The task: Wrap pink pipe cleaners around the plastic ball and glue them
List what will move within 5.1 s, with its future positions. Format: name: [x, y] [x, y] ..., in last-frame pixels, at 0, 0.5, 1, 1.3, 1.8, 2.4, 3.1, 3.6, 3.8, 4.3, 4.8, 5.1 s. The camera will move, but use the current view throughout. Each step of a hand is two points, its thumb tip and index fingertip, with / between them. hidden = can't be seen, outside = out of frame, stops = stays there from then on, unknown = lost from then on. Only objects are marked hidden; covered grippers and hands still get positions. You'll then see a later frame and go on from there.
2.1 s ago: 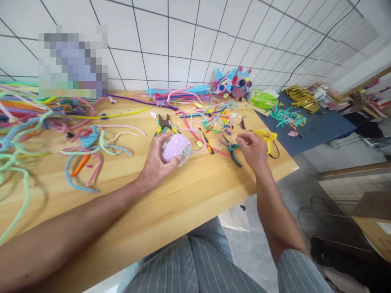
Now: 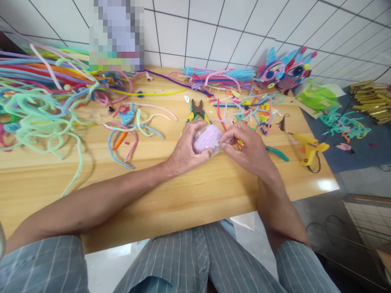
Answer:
plastic ball wrapped in pink pipe cleaners: [208, 140] [208, 140] [208, 142] [208, 141] [208, 141] [209, 142] [210, 144] stops
left hand: [213, 151]/[207, 126] [213, 152]/[208, 127] [214, 153]/[208, 127] [213, 152]/[208, 128] [213, 149]/[205, 126] [214, 150]/[206, 127] [214, 153]/[210, 129] stops
right hand: [223, 143]/[222, 145] [222, 143]/[222, 144] [221, 143]/[221, 144] [221, 143]/[220, 143] [261, 144]/[271, 132] [249, 158]/[259, 143] [224, 146]/[224, 145] [223, 147]/[226, 150] [223, 148]/[226, 150] [224, 148]/[227, 150] [225, 146]/[225, 144] [227, 147]/[218, 149]

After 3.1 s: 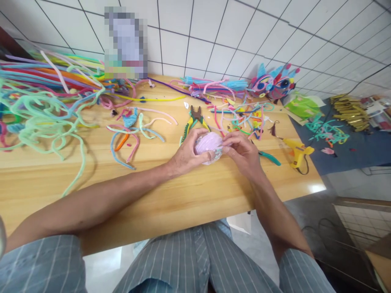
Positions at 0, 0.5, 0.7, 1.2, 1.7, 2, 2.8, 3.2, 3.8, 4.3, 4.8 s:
pale pink pipe cleaner: [223, 146] [223, 150] [223, 149] [223, 150] [224, 147] [222, 145] [222, 142] [221, 139] [221, 139] [222, 139] [223, 137]
right hand: [221, 148]/[221, 147] [221, 149]/[223, 152] [221, 149]/[223, 151] [221, 150]/[225, 152] [222, 148]/[223, 146] [225, 149]/[217, 151] [218, 155]/[216, 148] [207, 159]/[214, 145] [209, 159]/[214, 146] [209, 159]/[212, 149] [210, 158]/[213, 150]

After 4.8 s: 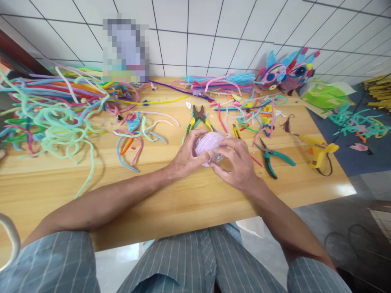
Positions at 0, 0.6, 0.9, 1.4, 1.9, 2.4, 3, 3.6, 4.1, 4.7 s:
pale pink pipe cleaner: [225, 138] [225, 137] [225, 137] [225, 138] [225, 138] [224, 139] [223, 140] [223, 146] [224, 150] [224, 150]
left hand: [214, 153]/[207, 134] [213, 152]/[207, 133] [214, 153]/[207, 134] [213, 152]/[206, 133] [213, 150]/[207, 134] [213, 148]/[206, 135] [211, 146]/[207, 135] [214, 151]/[209, 135] stops
right hand: [212, 160]/[213, 152] [211, 160]/[213, 151] [211, 159]/[214, 153] [209, 160]/[216, 144] [208, 160]/[215, 144] [207, 161]/[213, 147] [207, 161]/[213, 145] [221, 152]/[219, 145] [222, 149]/[221, 152] [222, 150]/[221, 152]

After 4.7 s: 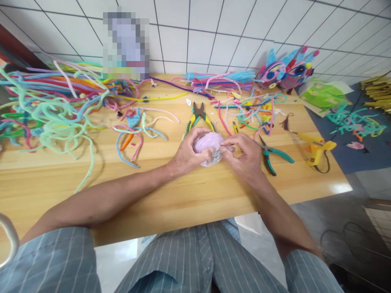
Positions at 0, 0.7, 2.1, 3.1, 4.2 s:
right hand: [223, 146]/[221, 148] [221, 149]/[220, 152] [207, 160]/[212, 137] [224, 148]/[223, 151] [223, 150]/[224, 152]

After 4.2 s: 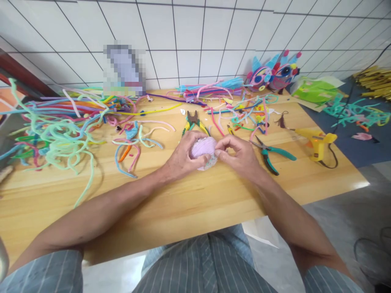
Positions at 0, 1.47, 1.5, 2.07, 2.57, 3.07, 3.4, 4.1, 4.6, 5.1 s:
plastic ball wrapped in pink pipe cleaners: [204, 152] [203, 152] [203, 152] [202, 150] [201, 148] [201, 148] [199, 147] [200, 140] [203, 147] [205, 150]
yellow hot glue gun: [318, 140] [318, 140] [318, 140] [318, 140] [318, 140] [318, 140] [318, 140] [330, 138] [358, 124] [257, 159]
pale pink pipe cleaner: [218, 151] [217, 150] [217, 150] [219, 144] [217, 142] [215, 140] [219, 139] [229, 135] [230, 139] [227, 133]
left hand: [208, 156]/[207, 139] [210, 153]/[204, 139] [210, 153]/[204, 139] [207, 148]/[200, 136] [206, 149]/[200, 135] [206, 145]/[203, 136] [204, 145]/[201, 132] [197, 129]/[193, 124] [206, 153]/[198, 132] [207, 151]/[201, 135]
right hand: [216, 151]/[218, 153] [216, 150]/[217, 151] [216, 150]/[217, 151] [217, 145]/[212, 145] [219, 148]/[207, 145] [210, 153]/[206, 141] [207, 154]/[202, 142] [315, 141]/[321, 143] [320, 135]/[314, 135] [245, 169]/[241, 166]

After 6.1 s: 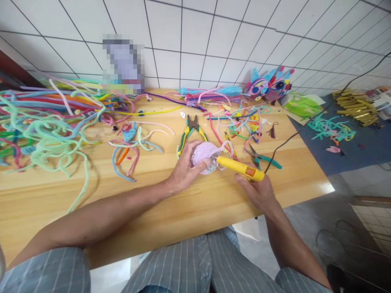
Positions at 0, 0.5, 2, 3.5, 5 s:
yellow hot glue gun: [243, 170] [243, 170] [244, 170] [244, 169] [291, 157]
right hand: [235, 175]/[232, 170] [234, 175]/[231, 169] [234, 176]/[232, 169] [235, 175]/[233, 170] [219, 167]/[211, 155]

